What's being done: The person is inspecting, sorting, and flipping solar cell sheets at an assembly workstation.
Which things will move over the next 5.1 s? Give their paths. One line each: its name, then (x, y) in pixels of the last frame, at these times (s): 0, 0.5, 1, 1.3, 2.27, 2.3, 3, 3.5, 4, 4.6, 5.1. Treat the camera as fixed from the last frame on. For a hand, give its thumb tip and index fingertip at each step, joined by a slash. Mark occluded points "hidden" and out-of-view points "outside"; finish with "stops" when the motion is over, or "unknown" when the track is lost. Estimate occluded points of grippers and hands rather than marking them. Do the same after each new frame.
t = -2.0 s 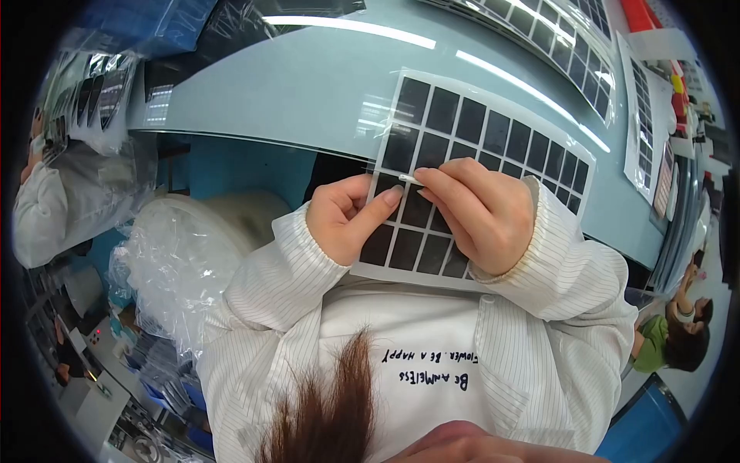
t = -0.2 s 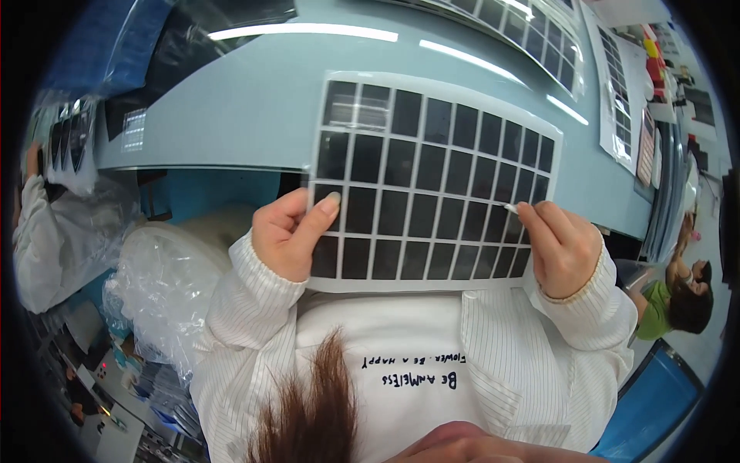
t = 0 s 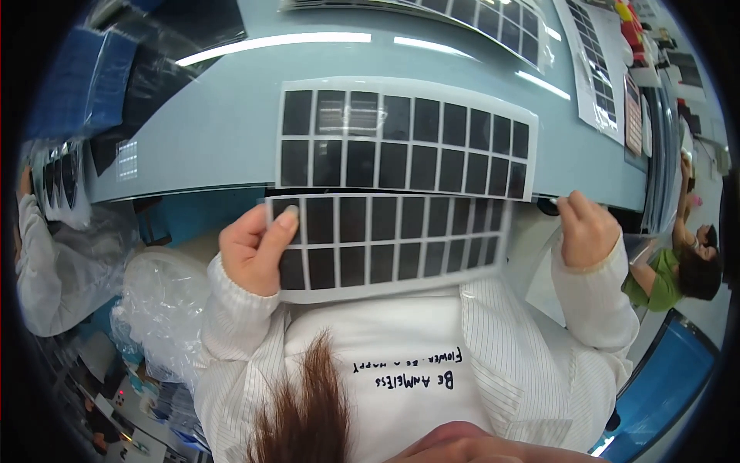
craft knife with white taped handle: (555, 201) (492, 230) (585, 103) (586, 60) (518, 43) (542, 52) (487, 126) (423, 199) (313, 177) (310, 188) (305, 191)
white sheet of dark cells: (410, 141) (410, 141) (410, 141) (410, 141) (317, 115) (329, 119) (399, 136) (385, 137) (393, 133) stops
half sheet of dark cells: (393, 242) (374, 261) (468, 139) (453, 3) outside stops
left hand: (292, 214)/(297, 230) (310, 247)/(309, 250) (176, 161)/(242, 171) (383, 208)/(406, 236) (262, 98)/(280, 75) (283, 90)/(298, 65) (253, 187)/(252, 199) (269, 197)/(282, 196) (281, 195)/(292, 196) (276, 200)/(291, 202) (277, 200)/(290, 201)
right hand: (565, 219)/(563, 207) (481, 267)/(471, 197) (569, 114)/(559, 122) (563, 46)/(576, 84) (524, 49)/(512, 40) (546, 47)/(532, 36) (478, 157)/(489, 103) (455, 204)/(437, 188) (357, 180)/(334, 168) (357, 192)/(332, 181) (362, 202)/(325, 185)

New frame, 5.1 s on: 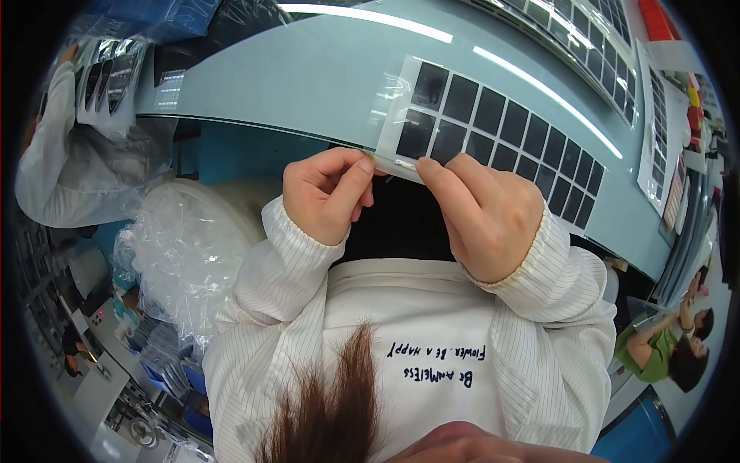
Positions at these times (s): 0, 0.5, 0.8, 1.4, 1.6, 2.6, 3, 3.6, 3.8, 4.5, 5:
craft knife with white taped handle: (407, 164) (403, 159) (403, 160) (398, 159) (404, 160) (479, 186) (543, 212) (596, 267) (552, 243) (554, 213) (554, 193)
white sheet of dark cells: (499, 140) (500, 138) (499, 138) (500, 137) (501, 138) (503, 142) (503, 142) (503, 142) (503, 142) (499, 147) (521, 159)
thin white edge strip: hidden hidden hidden hidden hidden hidden hidden (446, 217) (446, 217) (600, 303) hidden
left hand: (367, 163)/(377, 168) (364, 163)/(377, 169) (364, 165)/(377, 169) (367, 165)/(378, 168) (369, 165)/(381, 168) (395, 156)/(423, 143) (391, 155)/(415, 143) (381, 151)/(409, 144) (396, 171)/(424, 164) (421, 186)/(439, 123) (446, 230)/(450, 176)
right hand: (457, 193)/(433, 165) (454, 185)/(430, 159) (452, 185)/(430, 161) (451, 193)/(427, 161) (459, 196)/(433, 164) (519, 212)/(514, 195) (573, 231)/(565, 217) (600, 270)/(601, 263) (526, 281)/(546, 221) (596, 315)/(610, 303) (571, 219)/(572, 199)

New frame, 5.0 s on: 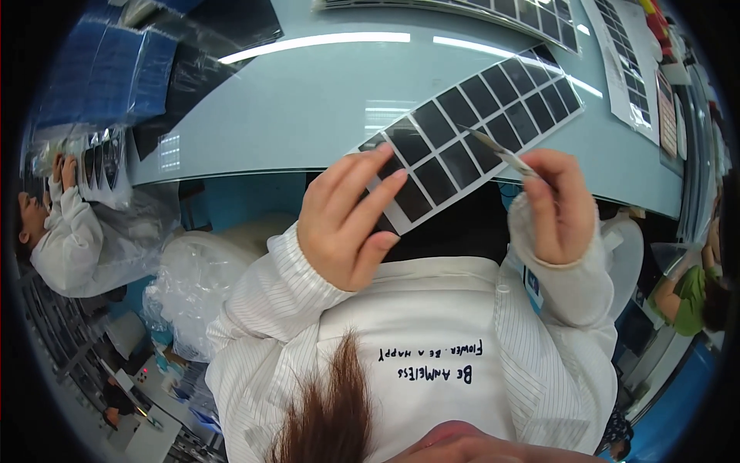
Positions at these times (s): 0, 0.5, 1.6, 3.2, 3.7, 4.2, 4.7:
craft knife with white taped handle: (509, 157) (419, 203) (393, 212) (435, 287) (497, 205) (456, 241) (459, 260)
white sheet of dark cells: (467, 134) (467, 140) (470, 148) (453, 157) (465, 150) (466, 154) (482, 165)
clear film strip: hidden (374, 210) (381, 219) (340, 209) hidden hidden hidden
left hand: (393, 226)/(388, 174) (343, 182)/(354, 189) (350, 189)/(355, 192) (305, 178)/(309, 181) (203, 141)/(197, 130) (112, 276)/(104, 273) (242, 198)/(255, 184)
right hand: (536, 180)/(532, 157) (444, 216)/(437, 197) (417, 225)/(407, 210) (464, 285)/(458, 283) (493, 223)/(501, 180) (465, 216)/(463, 198) (464, 226)/(462, 208)

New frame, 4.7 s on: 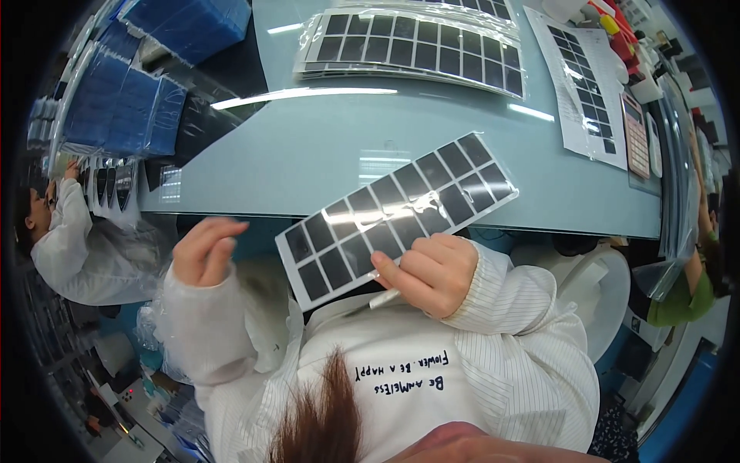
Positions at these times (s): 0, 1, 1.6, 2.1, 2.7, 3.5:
craft knife with white taped handle: (385, 297) (425, 290) (487, 159) (494, 149) (575, 133) (528, 65)
white sheet of dark cells: (402, 218) (388, 71) (411, 47) stops
left hand: (222, 241)/(233, 231) (353, 41)/(362, 42) (385, 93)/(388, 90) (375, 159)/(382, 138) (363, 167)/(381, 145) (299, 152)/(304, 147)
right hand: (393, 270)/(383, 255) (424, 240)/(409, 235) (480, 151)/(491, 134) (488, 138)/(498, 126) (558, 119)/(567, 109) (543, 71)/(547, 45)

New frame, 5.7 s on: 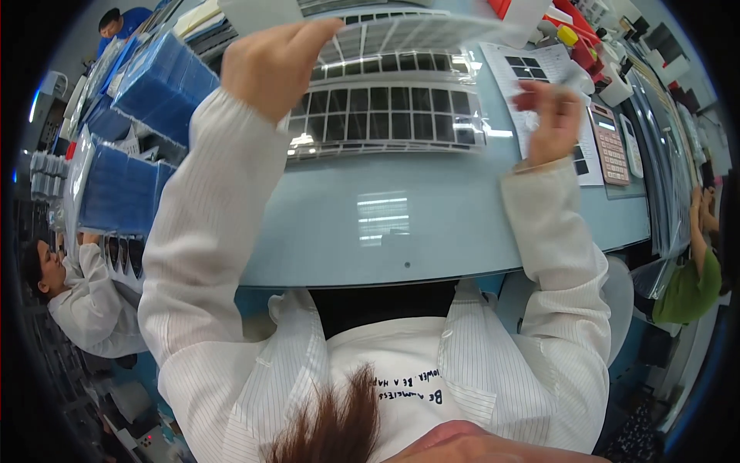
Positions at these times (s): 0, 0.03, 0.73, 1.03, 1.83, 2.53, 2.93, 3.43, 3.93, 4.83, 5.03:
craft knife with white taped handle: hidden hidden (443, 227) (444, 231) (321, 282) (315, 282) (381, 281) (497, 270) (425, 294) (456, 290) (498, 284)
white sheet of dark cells: (410, 35) (408, 53) (373, 246) (371, 263) (368, 248) (369, 247) (374, 258) (381, 238) (381, 238) (381, 238) (377, 208)
half sheet of dark cells: hidden hidden hidden hidden hidden hidden hidden (381, 313) (368, 341) (386, 250) (382, 252)
left hand: (319, 39)/(337, 24) (319, 64)/(338, 46) (283, 310)/(270, 298) (308, 292)/(314, 295) (321, 294)/(330, 296) (318, 293)/(325, 303) (317, 295)/(315, 311) (302, 295)/(306, 305) (335, 345)/(343, 324) (334, 268)/(370, 240) (330, 270)/(365, 240)
right hand: (544, 91)/(542, 90) (562, 94)/(561, 94) (451, 224)/(440, 221) (457, 233)/(449, 230) (341, 284)/(330, 277) (357, 296)/(327, 278) (409, 293)/(395, 280) (516, 274)/(514, 270) (418, 343)/(406, 296) (425, 314)/(430, 313) (463, 309)/(466, 307)

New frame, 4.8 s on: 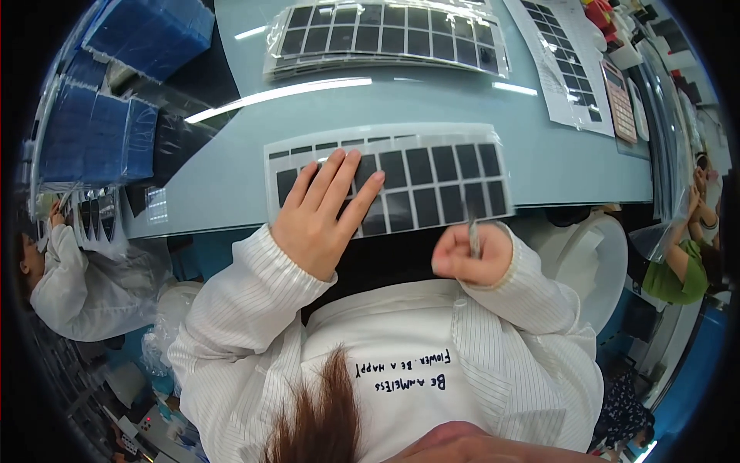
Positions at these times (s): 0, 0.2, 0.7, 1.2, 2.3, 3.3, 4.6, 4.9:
craft knife with white taped handle: (474, 236) (522, 229) (595, 179) (583, 157) (546, 120) (608, 70) (609, 131) (620, 151)
white sheet of dark cells: (387, 139) (384, 138) (437, 33) (413, 69) (411, 75) hidden hidden hidden
half sheet of dark cells: (393, 189) (390, 190) (438, 24) (410, 40) (407, 39) (407, 39) hidden hidden
white sheet of dark cells: hidden outside outside outside outside outside (372, 75) (371, 88)
left hand: (331, 210)/(377, 174) (328, 211)/(373, 172) (321, 4)/outside (364, 58)/(372, 34) outside outside (242, 160)/(237, 139) (235, 179)/(229, 156)
right hand: (440, 263)/(443, 263) (485, 257)/(486, 255) (561, 171)/(560, 177) (551, 146)/(552, 151) (518, 118)/(520, 122) (584, 50)/(566, 44) (547, 115)/(555, 113) (563, 132)/(567, 129)

